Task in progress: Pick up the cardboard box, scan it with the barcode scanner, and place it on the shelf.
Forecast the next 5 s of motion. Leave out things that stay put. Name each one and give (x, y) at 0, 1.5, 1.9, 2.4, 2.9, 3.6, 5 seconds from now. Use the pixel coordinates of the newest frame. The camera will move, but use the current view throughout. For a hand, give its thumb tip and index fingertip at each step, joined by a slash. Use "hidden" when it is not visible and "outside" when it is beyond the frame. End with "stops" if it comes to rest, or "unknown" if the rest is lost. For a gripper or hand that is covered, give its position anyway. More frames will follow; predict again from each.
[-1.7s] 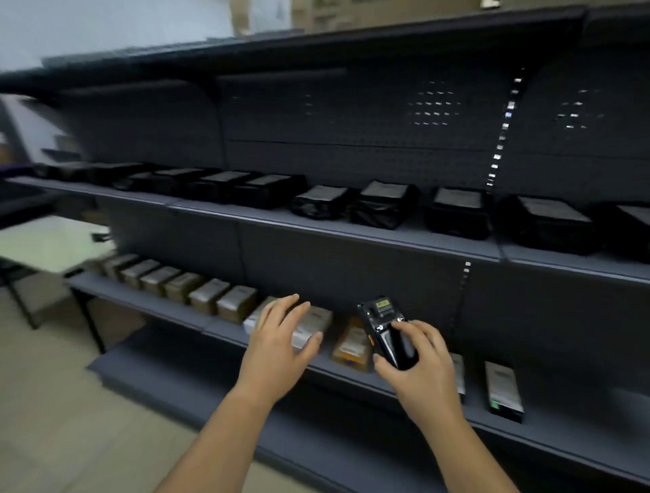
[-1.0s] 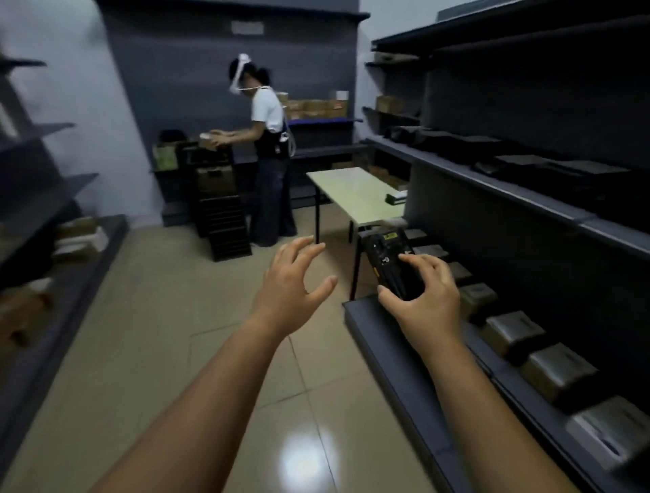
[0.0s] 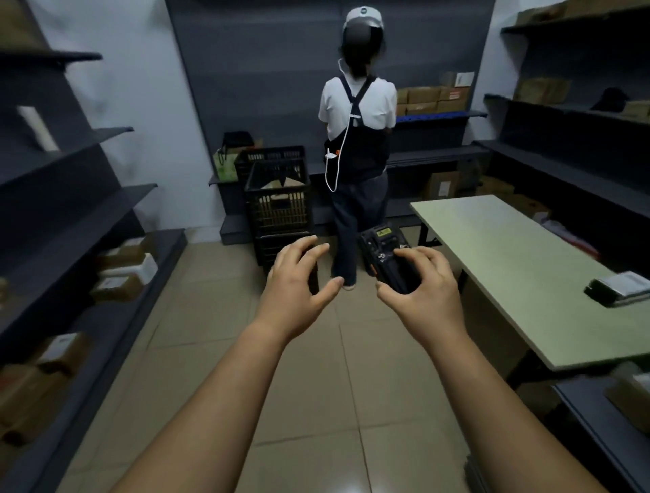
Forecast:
black handheld barcode scanner: (390, 259) (606, 247) (638, 281) (634, 289) (634, 275) outside (643, 125)
slim black-and-green box with white label: (622, 284) (622, 284) (625, 279) (621, 290) (622, 282) outside outside
left hand: (339, 277)/(326, 245) (571, 235)/(588, 229) (607, 275)/(623, 272) (590, 277)/(614, 282) (598, 278)/(612, 273) (629, 140)/(642, 121) (610, 134)/(626, 114)
right hand: (379, 284)/(394, 250) (584, 248)/(614, 249) (614, 277)/(646, 285) (611, 285)/(641, 292) (612, 273)/(643, 279) (641, 143)/outside (621, 136)/outside

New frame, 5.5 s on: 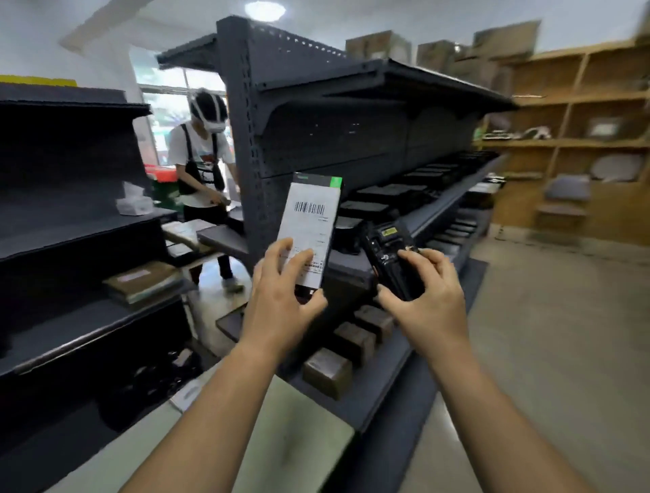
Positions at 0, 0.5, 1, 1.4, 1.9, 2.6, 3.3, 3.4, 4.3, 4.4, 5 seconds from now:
black handheld barcode scanner: (393, 261) outside (618, 238) (625, 225) (591, 200) (587, 193) (522, 188) (515, 190) (492, 208) (492, 208) (502, 196)
slim black-and-green box with white label: (308, 232) (563, 235) (558, 224) (581, 215) (559, 197) (563, 191) (504, 190) (499, 192) (478, 216) (477, 216) (496, 197)
left hand: (318, 292)/(308, 254) (564, 284)/(563, 253) (558, 252)/(557, 232) (579, 236)/(579, 221) (562, 212)/(559, 202) (565, 201)/(563, 194) (512, 197)/(507, 193) (508, 198)/(502, 194) (487, 219)/(479, 219) (486, 219)/(479, 218) (502, 199)/(493, 200)
right hand: (381, 289)/(399, 255) (642, 296)/outside (606, 250)/(623, 234) (616, 235)/(632, 223) (586, 208)/(596, 199) (583, 198)/(590, 192) (524, 191)/(522, 187) (518, 193)/(515, 189) (496, 211)/(491, 207) (496, 211)/(491, 208) (507, 199)/(502, 196)

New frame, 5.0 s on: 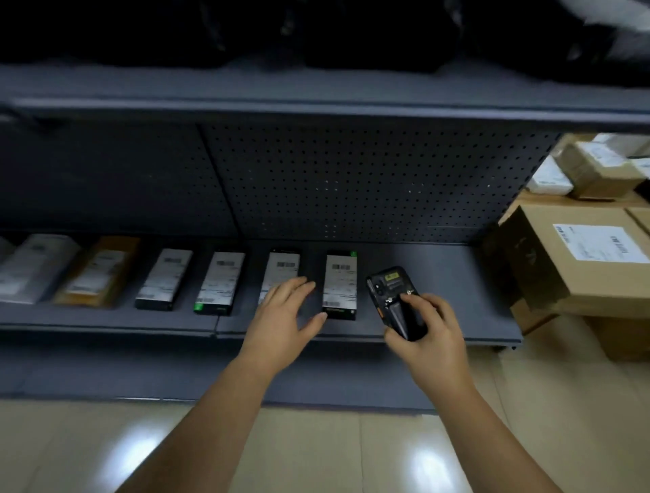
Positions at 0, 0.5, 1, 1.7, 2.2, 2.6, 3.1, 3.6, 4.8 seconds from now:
black handheld barcode scanner: (397, 303) outside outside hidden hidden hidden outside outside outside
left hand: (324, 311)/(312, 281) outside unknown
right hand: (386, 334)/(401, 302) outside outside unknown

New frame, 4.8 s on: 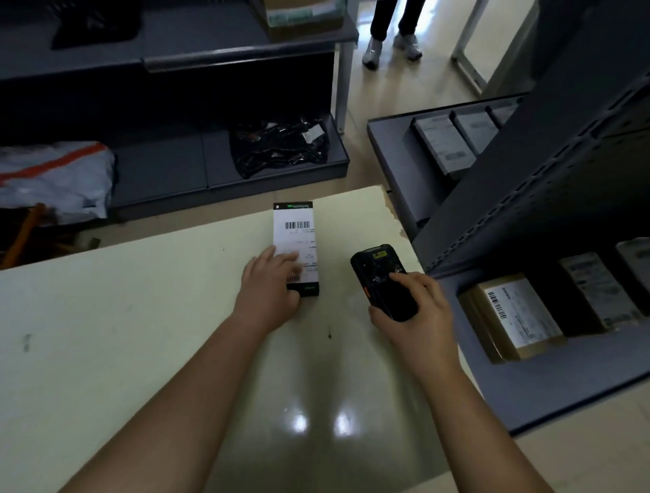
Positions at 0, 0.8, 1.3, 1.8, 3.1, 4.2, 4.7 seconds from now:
black handheld barcode scanner: (385, 282) (354, 238) hidden hidden hidden hidden hidden
slim black-and-green box with white label: (296, 247) (177, 157) hidden hidden hidden hidden outside
left hand: (294, 291)/(300, 265) (230, 263)/(192, 194) unknown
right hand: (372, 311)/(388, 277) (333, 291)/(359, 221) unknown

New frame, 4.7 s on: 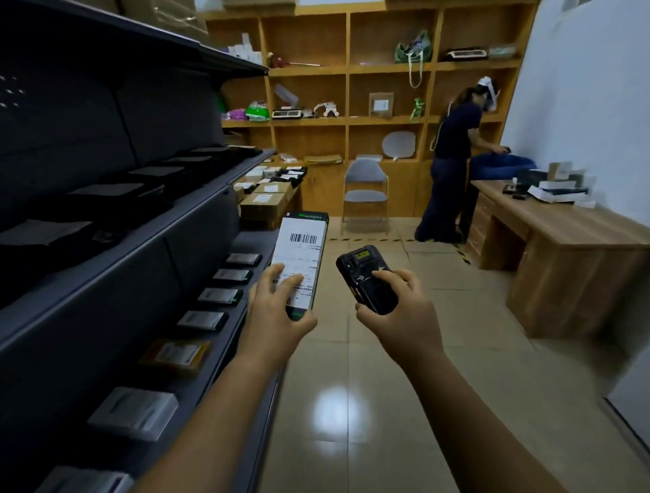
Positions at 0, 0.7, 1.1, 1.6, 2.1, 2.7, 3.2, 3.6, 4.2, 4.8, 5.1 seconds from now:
black handheld barcode scanner: (368, 280) (359, 196) (344, 182) (292, 195) (276, 212) (276, 226) (277, 216) (285, 187) (298, 172) (250, 255) (168, 442)
slim black-and-green box with white label: (299, 262) (330, 188) (320, 180) (270, 200) (261, 225) (254, 240) (257, 230) (261, 232) (261, 232) hidden hidden
left hand: (309, 311)/(301, 274) (334, 211)/(330, 195) (325, 198)/(320, 187) (282, 209)/(273, 205) (275, 229)/(265, 228) (269, 242)/(259, 244) (268, 232)/(259, 234) (280, 193)/(269, 192) (301, 186)/(286, 181) (292, 285)/(270, 293) (259, 490)/outside
right hand: (358, 307)/(377, 271) (354, 207)/(362, 194) (343, 192)/(346, 181) (295, 201)/(292, 194) (282, 217)/(276, 212) (282, 229)/(276, 225) (283, 221)/(277, 216) (291, 193)/(284, 187) (305, 181)/(296, 170) (269, 268)/(242, 253) (208, 450)/(149, 441)

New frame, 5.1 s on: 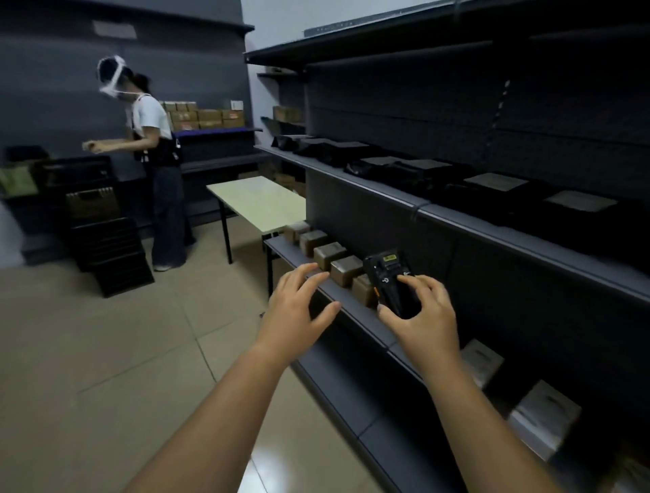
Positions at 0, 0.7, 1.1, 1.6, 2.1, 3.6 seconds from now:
black handheld barcode scanner: (393, 285) (240, 181) (197, 164) (188, 151) (190, 147) (227, 180)
left hand: (338, 301)/(327, 275) (214, 191)/(208, 182) (174, 172)/(169, 163) (170, 157)/(166, 150) (174, 149)/(173, 146) (212, 174)/(216, 177)
right hand: (382, 306)/(397, 277) (235, 194)/(242, 179) (194, 174)/(200, 163) (185, 159)/(190, 150) (188, 154)/(192, 146) (221, 183)/(228, 181)

